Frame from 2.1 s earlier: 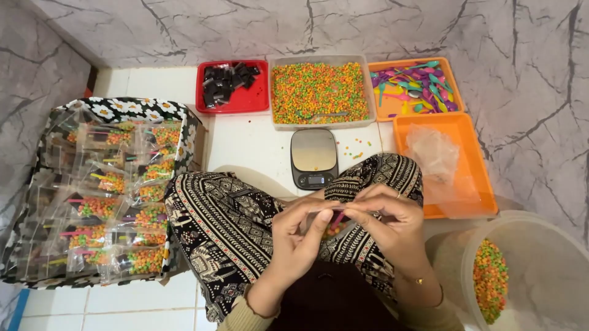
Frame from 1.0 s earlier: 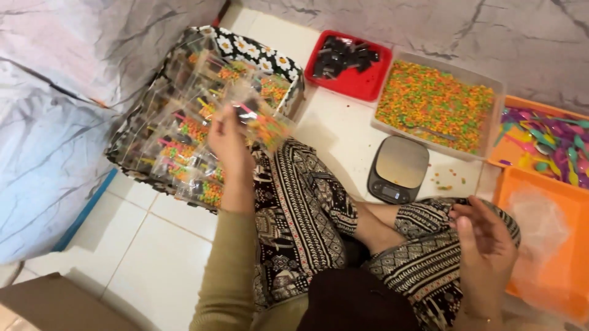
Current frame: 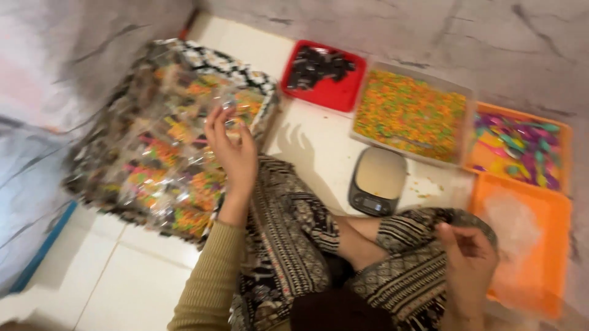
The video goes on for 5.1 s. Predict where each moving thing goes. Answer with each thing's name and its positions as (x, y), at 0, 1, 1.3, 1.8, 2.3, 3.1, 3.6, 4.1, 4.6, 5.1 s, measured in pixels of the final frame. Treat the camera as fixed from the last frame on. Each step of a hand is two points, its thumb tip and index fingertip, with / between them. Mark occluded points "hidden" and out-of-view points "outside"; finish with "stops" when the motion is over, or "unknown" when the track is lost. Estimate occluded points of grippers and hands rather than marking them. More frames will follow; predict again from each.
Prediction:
clear snack bag: hidden hidden hidden (533, 211) (451, 212) (415, 206) (411, 208) (420, 214) (403, 215) (401, 210)
left hand: (238, 124)/(235, 112) (383, 214)/(384, 208) (391, 218)/(394, 211) (418, 213)/(424, 205) (424, 200)/(430, 196) (429, 228)/(428, 218) (427, 230)/(425, 220) (419, 223)/(421, 220) (399, 231)/(402, 213) (399, 231)/(401, 217)
right hand: (443, 225)/(448, 230) (488, 223)/(537, 238) (499, 232)/(539, 242) (547, 219)/(546, 220) (481, 206)/(483, 198) (421, 223)/(423, 217) (424, 221)/(421, 218) (422, 224)/(422, 220) (397, 227)/(402, 220) (402, 223)/(407, 219)

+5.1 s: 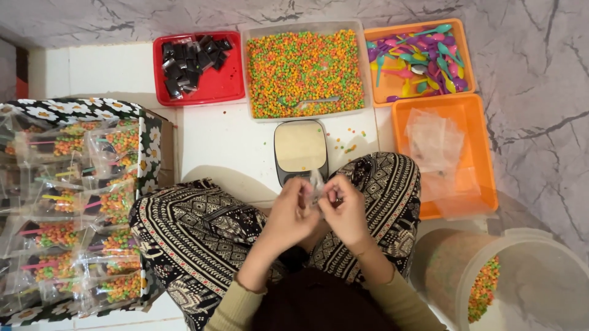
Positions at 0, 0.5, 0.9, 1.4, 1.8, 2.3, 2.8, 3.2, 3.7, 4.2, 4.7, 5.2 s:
clear snack bag: (315, 188) (334, 186) (350, 138) (332, 123) (316, 131) (319, 151) (272, 136) (234, 97) (228, 95) (235, 97) (262, 76) (254, 74)
small teal plastic spoon: (379, 69) (379, 69) (379, 69) (381, 67) (388, 58) (327, 153) (268, 141) (232, 97) (224, 92) (228, 97) hidden hidden
metal spoon: (318, 101) (318, 101) (318, 101) (318, 101) (318, 101) (318, 101) (317, 102) (316, 110) (293, 48) (306, 103) (320, 52) (307, 59)
left hand: (316, 212)/(312, 199) (344, 210)/(345, 165) (357, 162)/(350, 122) (346, 138)/(334, 104) (336, 145)/(318, 112) (334, 171)/(320, 136) (297, 149)/(265, 113) (258, 105)/(224, 75) (252, 100)/(217, 72) (254, 100)/(227, 76) (279, 91)/(257, 65) (270, 81)/(257, 65)
right hand: (323, 197)/(325, 192) (343, 181)/(346, 173) (383, 91)/(385, 88) (376, 80)/(379, 81) (385, 74)/(389, 80) (313, 155)/(315, 153) (327, 98)/(328, 93) (327, 110)/(330, 109) (315, 37)/(309, 38) (314, 84)/(312, 87) (339, 23)/(333, 30) (332, 40)/(324, 43)

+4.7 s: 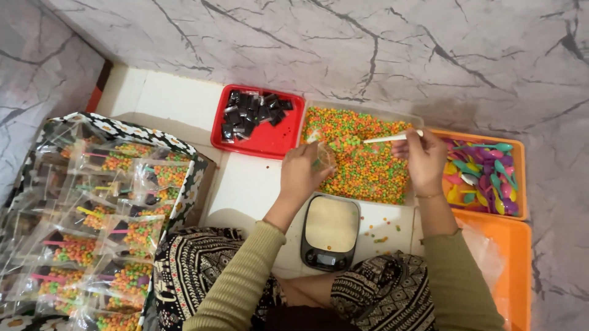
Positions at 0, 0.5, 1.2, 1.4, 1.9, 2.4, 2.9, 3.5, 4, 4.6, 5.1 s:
clear snack bag: (320, 154) (313, 150) (305, 152) (314, 149) (318, 146) (302, 147) (314, 150) (307, 149) (303, 149) (324, 154) (318, 163)
metal spoon: (379, 140) (366, 146) (351, 168) (371, 151) (371, 146) (339, 185) (375, 145) (363, 157) (352, 171) (360, 156) (370, 185)
left hand: (331, 172)/(319, 144) (327, 161)/(318, 143) (311, 169)/(298, 138) (321, 169)/(309, 137) (337, 153)/(327, 138) (324, 156)/(303, 132) (335, 163)/(313, 136) (323, 151)/(313, 141) (325, 158)/(303, 134) (348, 172)/(323, 142) (343, 168)/(331, 152)
right hand: (410, 130)/(402, 134) (402, 149)/(392, 148) (375, 163)/(367, 164) (403, 145)/(394, 148) (398, 158)/(391, 153) (363, 180)/(355, 180) (414, 141)/(400, 146) (385, 159)/(378, 159) (378, 170)/(371, 169) (382, 156)/(374, 157) (398, 190)/(390, 189)

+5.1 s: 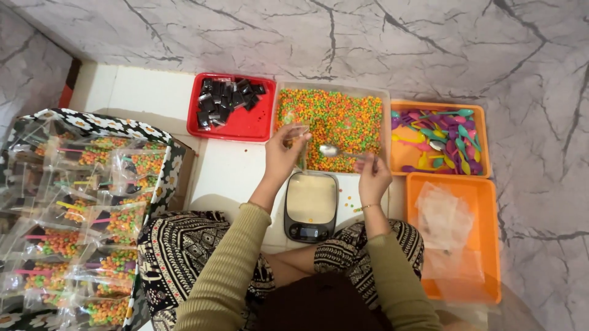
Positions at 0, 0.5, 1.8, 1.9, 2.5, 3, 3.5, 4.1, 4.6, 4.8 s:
clear snack bag: (294, 138) (303, 168) (306, 210) (306, 210) (306, 210) (306, 207) (252, 235) (180, 133) (149, 127) (149, 149)
metal spoon: (344, 154) (329, 156) stops
small black sachet: hidden hidden hidden hidden hidden hidden hidden hidden (234, 101) (241, 124)
left hand: (314, 136)/(303, 123) (323, 187)/(300, 155) (273, 234)/(253, 211) (272, 234)/(253, 211) (270, 233)/(254, 212) (272, 233)/(259, 213) (296, 223)/(288, 184) (258, 170)/(236, 145) (246, 171)/(229, 148) (250, 178)/(222, 154)
right hand: (369, 155)/(363, 155) (313, 200)/(322, 172) (364, 204)/(361, 195) (366, 204)/(363, 195) (349, 198)/(353, 194) (333, 198)/(340, 195) (283, 214)/(288, 209) (246, 112)/(244, 106) (237, 100)/(238, 98) (246, 126)/(251, 115)

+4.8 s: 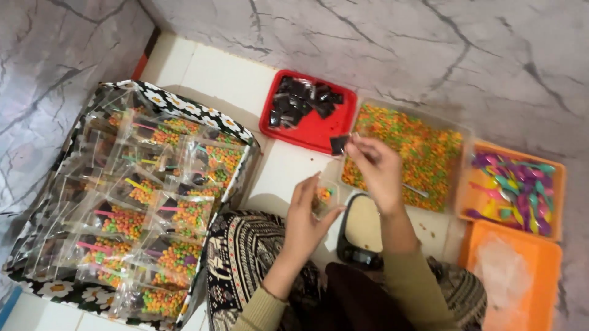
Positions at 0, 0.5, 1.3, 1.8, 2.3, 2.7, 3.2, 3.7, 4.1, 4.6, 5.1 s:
clear snack bag: (325, 196) outside outside outside outside outside outside outside outside outside outside
small black sachet: (340, 144) (380, 283) outside hidden hidden hidden hidden hidden hidden hidden hidden
left hand: (347, 208)/(320, 175) (375, 277)/(366, 241) outside outside outside outside outside outside outside outside (294, 317)/(296, 317)
right hand: (347, 149)/(352, 137) (387, 282)/(380, 278) outside outside outside outside outside outside outside outside outside

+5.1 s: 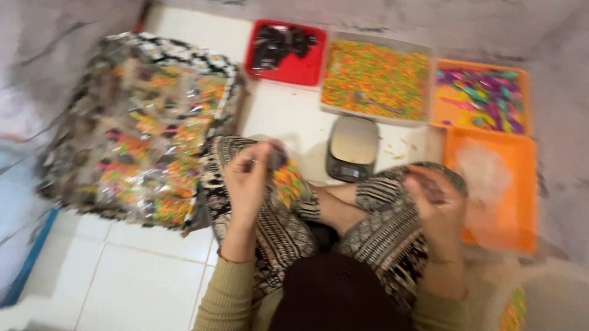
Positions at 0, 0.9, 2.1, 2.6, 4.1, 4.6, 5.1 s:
clear snack bag: (286, 177) (176, 156) stops
empty clear plastic bag: hidden hidden (475, 173) (489, 171) (365, 161) (362, 170) (379, 186)
left hand: (276, 144)/(278, 147) (152, 155)/(141, 154) (289, 145)/(280, 136) (328, 148)/(328, 134) (388, 185)/(381, 180) (373, 193)/(366, 195) (372, 198)/(369, 198)
right hand: (406, 182)/(412, 168) (407, 170)/(404, 166) (455, 183)/(484, 187) (504, 184)/(504, 187) (376, 192)/(373, 171) (381, 190)/(382, 188) (383, 197)/(386, 195)

